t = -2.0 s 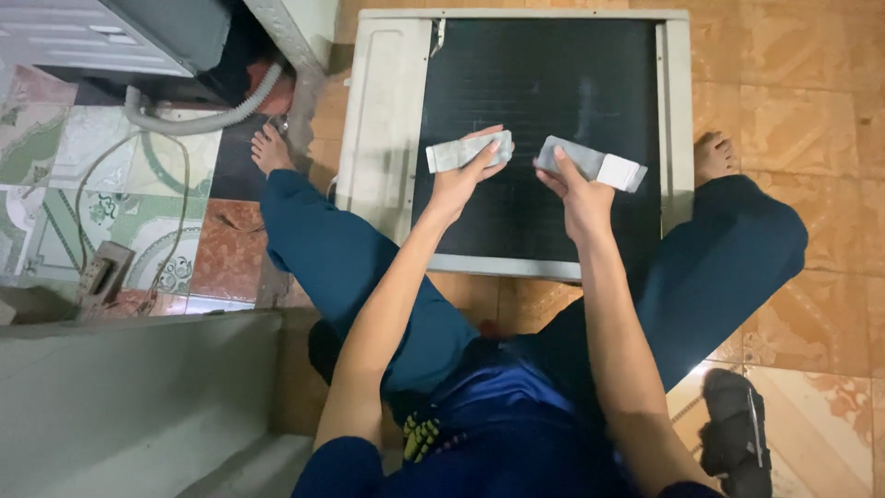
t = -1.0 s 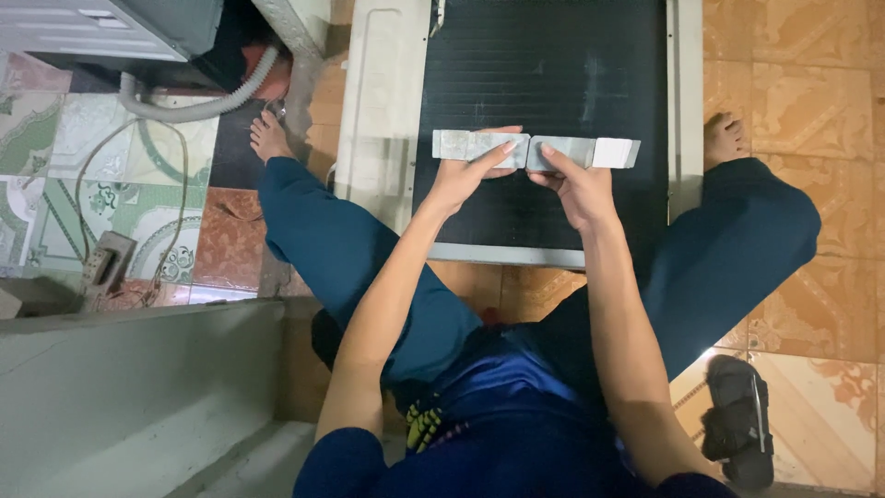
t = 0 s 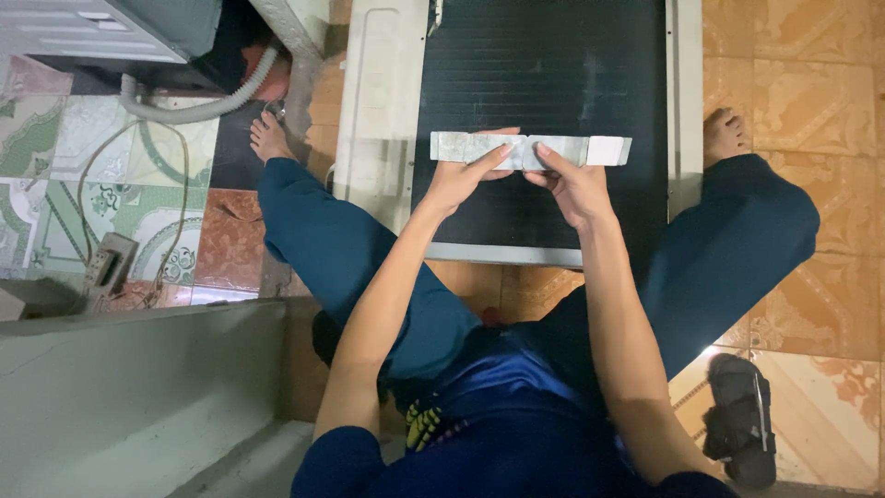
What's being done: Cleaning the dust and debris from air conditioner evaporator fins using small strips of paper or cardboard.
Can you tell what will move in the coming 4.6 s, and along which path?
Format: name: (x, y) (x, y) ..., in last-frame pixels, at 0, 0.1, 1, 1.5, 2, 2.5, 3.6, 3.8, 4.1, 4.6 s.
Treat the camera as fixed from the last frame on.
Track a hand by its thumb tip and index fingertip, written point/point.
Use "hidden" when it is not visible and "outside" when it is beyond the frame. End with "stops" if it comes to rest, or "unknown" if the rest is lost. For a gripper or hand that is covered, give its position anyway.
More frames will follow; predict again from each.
gray strip with white label: (578, 151) (577, 151) (577, 150) (577, 149) (576, 143) (571, 141) (550, 147) stops
left hand: (510, 149)/(515, 133) (507, 146)/(514, 133) (500, 138)/(511, 129) (495, 133)/(493, 132) (517, 159)/(502, 136) (508, 147)/(502, 130) (498, 148)/(495, 140) stops
right hand: (537, 146)/(547, 139) (538, 147)/(547, 140) (540, 146)/(549, 138) (549, 156)/(594, 137) (550, 150)/(552, 155) (549, 154)/(546, 167) (528, 156)/(527, 169) stops

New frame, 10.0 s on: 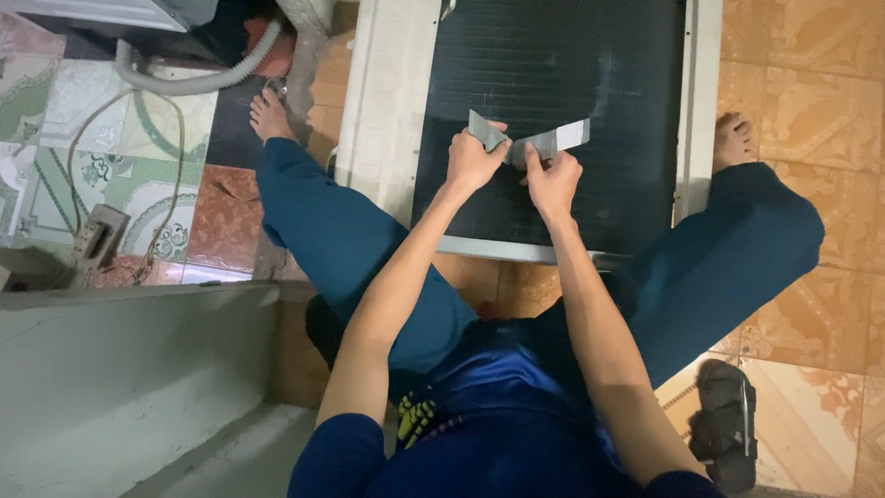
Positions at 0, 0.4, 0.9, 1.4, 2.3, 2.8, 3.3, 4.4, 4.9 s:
plain gray strip: (488, 134) (487, 133) (486, 132) (491, 121) (483, 135) (482, 132) (483, 130) (480, 116) (482, 126)
left hand: (512, 139)/(492, 134) (511, 137)/(493, 133) (514, 138)/(492, 134) (511, 128)/(497, 124) (513, 142)/(487, 135) (508, 139)/(490, 133) (501, 141)/(497, 130) (497, 127)/(491, 116) (493, 125)/(483, 122)

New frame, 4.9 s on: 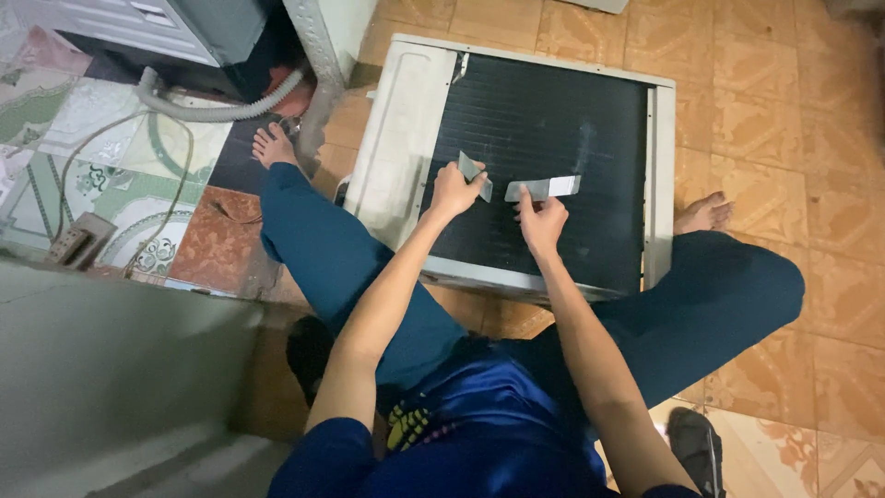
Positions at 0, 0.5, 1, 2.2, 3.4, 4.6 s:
plain gray strip: (473, 173) (463, 160) (457, 161) (467, 167) (468, 172) (471, 178)
left hand: (483, 172)/(474, 170) (471, 155)/(479, 157) (479, 156)/(465, 154) (482, 167)/(469, 172) (484, 179)/(471, 180) (486, 181)/(469, 180)

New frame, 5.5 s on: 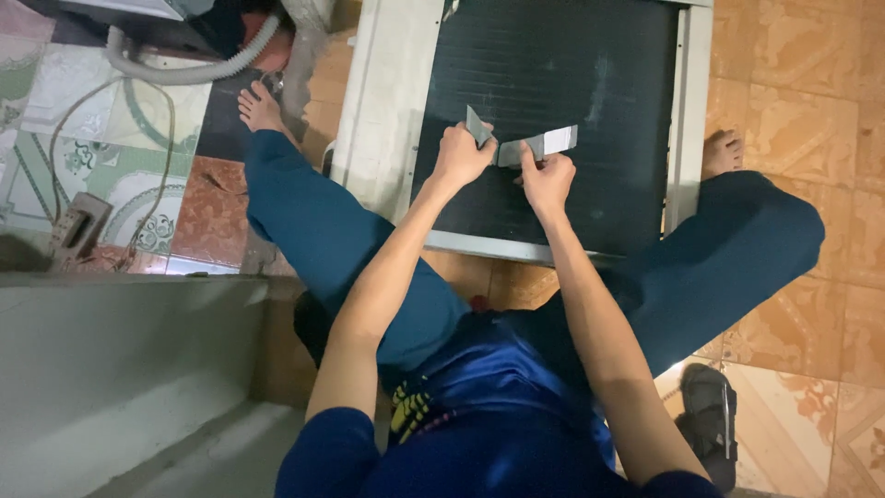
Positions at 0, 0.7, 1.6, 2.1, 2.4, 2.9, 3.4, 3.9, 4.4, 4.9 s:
plain gray strip: (478, 130) (484, 124) (486, 126) (487, 126) (487, 125) (484, 126) (480, 124) (463, 119) (469, 127) (468, 129)
gray strip with white label: (539, 145) (539, 148) (538, 146) (533, 144) (536, 145) (559, 143) (557, 144) (553, 144) (537, 150) (537, 149)
left hand: (497, 136)/(477, 132) (493, 133)/(486, 129) (495, 134)/(485, 128) (495, 136)/(487, 132) (496, 135)/(487, 131) (492, 142)/(484, 131) (490, 138)/(482, 128) (473, 126)/(470, 117) (476, 141)/(476, 129) (477, 144)/(475, 130)
right hand: (521, 145)/(524, 177) (520, 147)/(526, 182) (520, 144)/(522, 180) (517, 143)/(523, 180) (520, 144)/(519, 179) (547, 140)/(536, 156) (546, 138)/(535, 156) (539, 138)/(531, 156) (516, 147)/(517, 164) (518, 147)/(518, 157)

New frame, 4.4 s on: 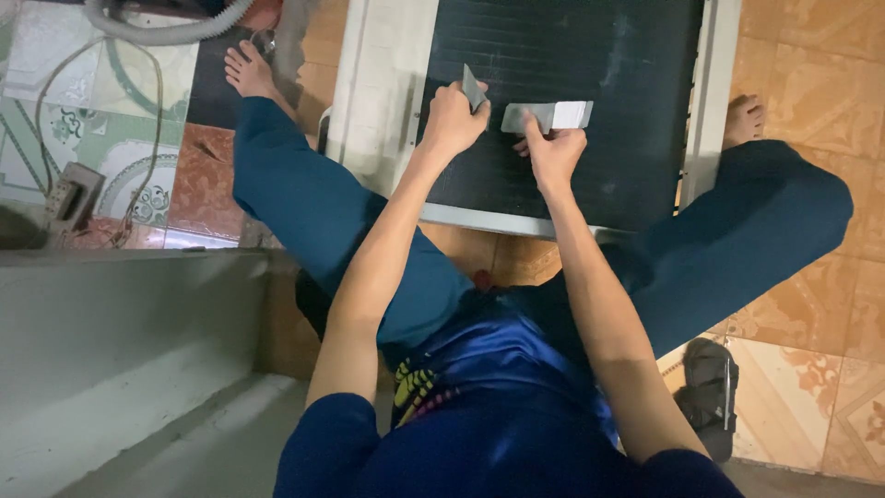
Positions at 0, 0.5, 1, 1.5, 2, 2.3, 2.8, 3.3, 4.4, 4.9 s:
gray strip with white label: (549, 116) (548, 116) (531, 124) (523, 116) (525, 114) (524, 113) (527, 121) (555, 118) (525, 124) (523, 117)
right hand: (526, 113)/(526, 132) (528, 113)/(528, 123) (508, 126)/(515, 156) (509, 120)/(522, 153) (507, 117)/(524, 150) (509, 122)/(522, 149) (498, 129)/(512, 114) (538, 119)/(552, 106) (501, 123)/(507, 142) (506, 121)/(512, 135)

